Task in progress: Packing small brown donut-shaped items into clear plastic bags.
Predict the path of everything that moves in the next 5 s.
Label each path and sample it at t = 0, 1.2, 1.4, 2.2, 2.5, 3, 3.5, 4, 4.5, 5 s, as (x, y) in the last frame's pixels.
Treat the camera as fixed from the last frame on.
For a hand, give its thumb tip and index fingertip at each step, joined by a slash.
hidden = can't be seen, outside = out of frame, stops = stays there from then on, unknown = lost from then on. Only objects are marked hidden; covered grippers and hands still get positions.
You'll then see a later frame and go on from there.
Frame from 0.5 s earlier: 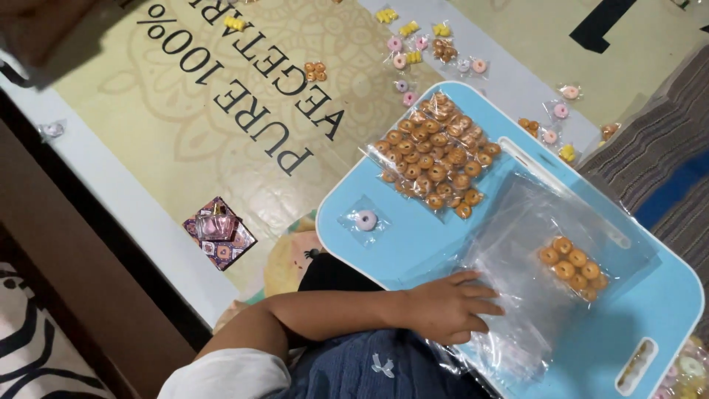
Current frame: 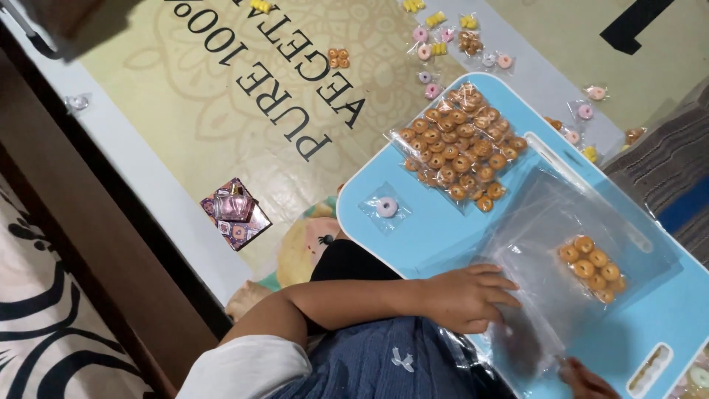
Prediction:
small packet of four brown donuts: hidden (506, 384) (483, 382) (552, 277) (530, 266) (535, 248) (532, 239) stops
clear plastic bag with brown donuts: (569, 274) (570, 270) (567, 271) (567, 272) (558, 280) (559, 274) (543, 274) (542, 274) (541, 273) (539, 269)
left hand: (484, 320)/(493, 322) (495, 323)/(507, 320) (494, 328)/(518, 325) (518, 360)/(558, 352) (528, 383)/(569, 376) (526, 380)/(560, 377) (533, 361)/(549, 321) (523, 284)/(525, 230) (518, 275)/(525, 228) (523, 265)/(526, 224)
right hand: (543, 380)/(540, 366) outside (497, 394)/(491, 392) (547, 308)/(557, 286) (528, 292)/(540, 273) (521, 291)/(532, 270) (502, 287)/(527, 256) (509, 284)/(526, 258) (506, 283)/(524, 259) (504, 284)/(515, 259)

